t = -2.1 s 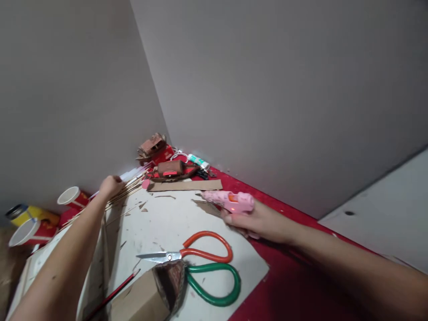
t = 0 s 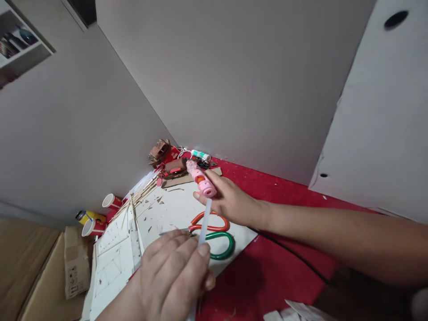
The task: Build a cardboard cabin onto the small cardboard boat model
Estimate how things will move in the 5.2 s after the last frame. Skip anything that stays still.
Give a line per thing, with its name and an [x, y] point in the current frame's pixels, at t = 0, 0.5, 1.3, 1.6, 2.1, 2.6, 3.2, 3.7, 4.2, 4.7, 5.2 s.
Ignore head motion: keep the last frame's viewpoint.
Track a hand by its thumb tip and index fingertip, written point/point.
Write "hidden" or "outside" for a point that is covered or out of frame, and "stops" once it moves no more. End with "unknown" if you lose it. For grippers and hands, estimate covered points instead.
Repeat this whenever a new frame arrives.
pink hot glue gun: [201, 180] [201, 178] [201, 177] [202, 177] [203, 175] [207, 166] [209, 173] [212, 171] [212, 176] [209, 179] [206, 184]
translucent glue stick: [202, 239] [209, 234] [212, 230] [211, 228] [211, 224] [223, 248] [216, 242] [213, 241] [214, 244] [212, 243] [214, 247]
left hand: [203, 269]/[215, 248] [216, 254]/[215, 241] [221, 248]/[219, 236] [220, 247]/[217, 234] [214, 240]/[217, 225] [205, 220]/[200, 196] [222, 205]/[225, 223] [218, 205]/[228, 220] [221, 211]/[225, 224] [202, 198]/[217, 208] [206, 195]/[209, 209]
right hand: [196, 196]/[205, 189] [201, 194]/[205, 186] [199, 193]/[206, 185] [199, 192]/[207, 185] [200, 190]/[207, 184] [204, 179]/[213, 174] [211, 182]/[220, 180] [212, 181]/[218, 179] [220, 183]/[220, 181] [219, 183]/[218, 183] [212, 185]/[211, 185]

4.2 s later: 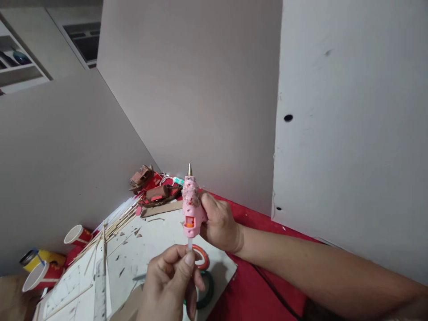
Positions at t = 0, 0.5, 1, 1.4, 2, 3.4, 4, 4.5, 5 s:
pink hot glue gun: [191, 209] [188, 212] [186, 217] [185, 218] [187, 209] [191, 213] [223, 223] [222, 232] [214, 231]
translucent glue stick: [192, 290] [192, 288] [197, 288] [198, 290] [196, 289] [176, 225] hidden hidden hidden
small square of corrugated cardboard: hidden hidden hidden hidden hidden [178, 234] [193, 228] [176, 236] outside
left hand: [198, 249]/[204, 264] [181, 234]/[195, 245] [185, 231]/[188, 245] [188, 228]/[189, 243] [196, 243]/[199, 252] [149, 244]/[150, 254] [193, 231]/[187, 223] [176, 233]/[175, 233] outside
right hand: [199, 216]/[199, 215] [198, 217]/[197, 217] [191, 218]/[191, 218] [194, 219]/[188, 216] [196, 213]/[193, 211] [184, 224]/[186, 234] [221, 238]/[220, 249] [223, 250]/[218, 261] unknown

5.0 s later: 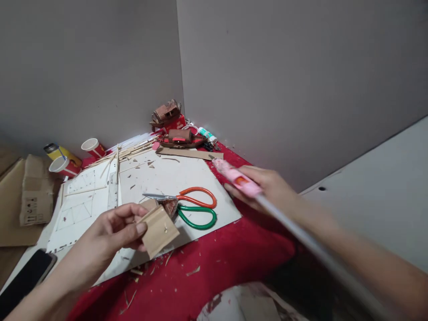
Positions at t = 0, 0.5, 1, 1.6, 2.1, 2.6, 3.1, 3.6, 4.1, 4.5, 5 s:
pink hot glue gun: [243, 178] [226, 179] [233, 185] stops
translucent glue stick: hidden [248, 250] [212, 285] stops
small square of corrugated cardboard: [158, 231] [138, 250] [124, 255] [78, 255] [65, 262] [69, 273] outside [83, 305] outside outside outside
scissors with orange and green handles: [185, 203] [185, 203] [187, 202] [191, 193] [226, 177] [214, 224] [202, 271] [195, 293] [214, 236] [187, 185] [175, 209]
left hand: [150, 223]/[149, 217] [135, 246]/[132, 232] [132, 252]/[129, 239] [103, 245]/[100, 240] [99, 248]/[94, 250] [104, 256]/[102, 238] [83, 304]/[86, 270] [106, 294]/[111, 270] [64, 280]/[64, 264] [101, 275]/[91, 270] [118, 287]/[128, 295]

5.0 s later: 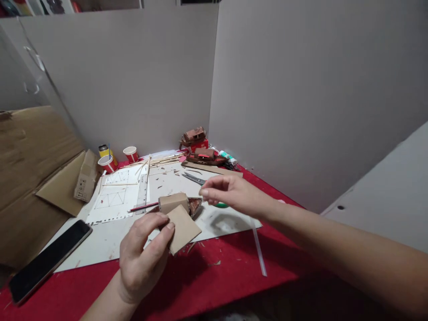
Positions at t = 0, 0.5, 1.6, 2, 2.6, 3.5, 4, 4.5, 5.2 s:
small square of corrugated cardboard: [181, 228] [188, 217] [181, 213] [183, 215] [182, 214] [184, 218] [173, 223] [177, 220] [162, 211]
left hand: [162, 234]/[178, 228] [163, 220]/[162, 208] [169, 237]/[182, 221] [172, 235]/[182, 228] [173, 235]/[181, 228] [182, 230]/[186, 226] [164, 225]/[170, 231] [176, 231]/[181, 223] [154, 206]/[156, 218]
right hand: [199, 192]/[201, 197] [190, 215]/[201, 218] [186, 217]/[193, 227] [186, 218]/[193, 227] [194, 218]/[193, 230] [190, 233]/[201, 249] [182, 233]/[188, 249] [182, 226]/[192, 240] [195, 230]/[203, 247]

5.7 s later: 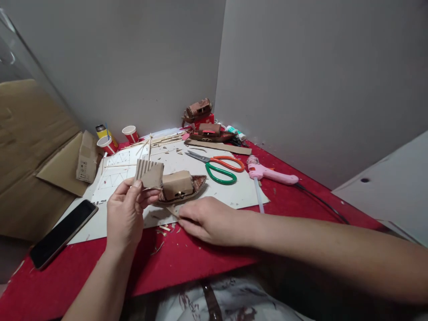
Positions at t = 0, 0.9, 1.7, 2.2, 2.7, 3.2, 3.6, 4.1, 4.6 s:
small square of corrugated cardboard: [149, 174] [176, 187] [172, 187] [182, 197] [201, 193] [210, 198] [203, 209] [206, 213] [191, 222]
left hand: [145, 181]/[142, 183] [176, 198]/[176, 194] [168, 202]/[169, 191] [178, 213]/[181, 196] [132, 182]/[149, 179] [155, 237]/[159, 210] [153, 239]/[148, 215] [151, 253]/[147, 231] [159, 231]/[141, 199]
right hand: [183, 223]/[190, 231] [181, 195]/[177, 196] [184, 199]/[196, 207] [193, 198]/[203, 209] [209, 195]/[221, 205] [219, 197]/[235, 210] [211, 206]/[228, 218] [213, 211]/[233, 223] [199, 220]/[207, 233]

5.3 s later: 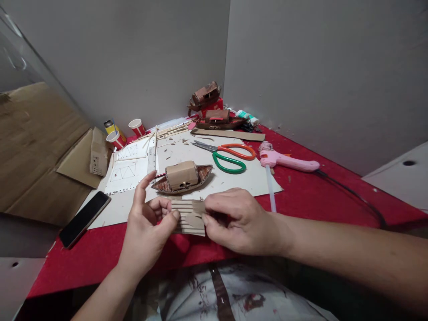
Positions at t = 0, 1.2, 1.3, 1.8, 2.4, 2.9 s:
small square of corrugated cardboard: [188, 217] hidden hidden hidden [108, 204] [111, 206]
right hand: [204, 217]/[221, 232] [149, 281]/[145, 236] [170, 252]/[165, 219] [169, 259]/[167, 219] [136, 262]/[142, 215] [200, 257]/[187, 219]

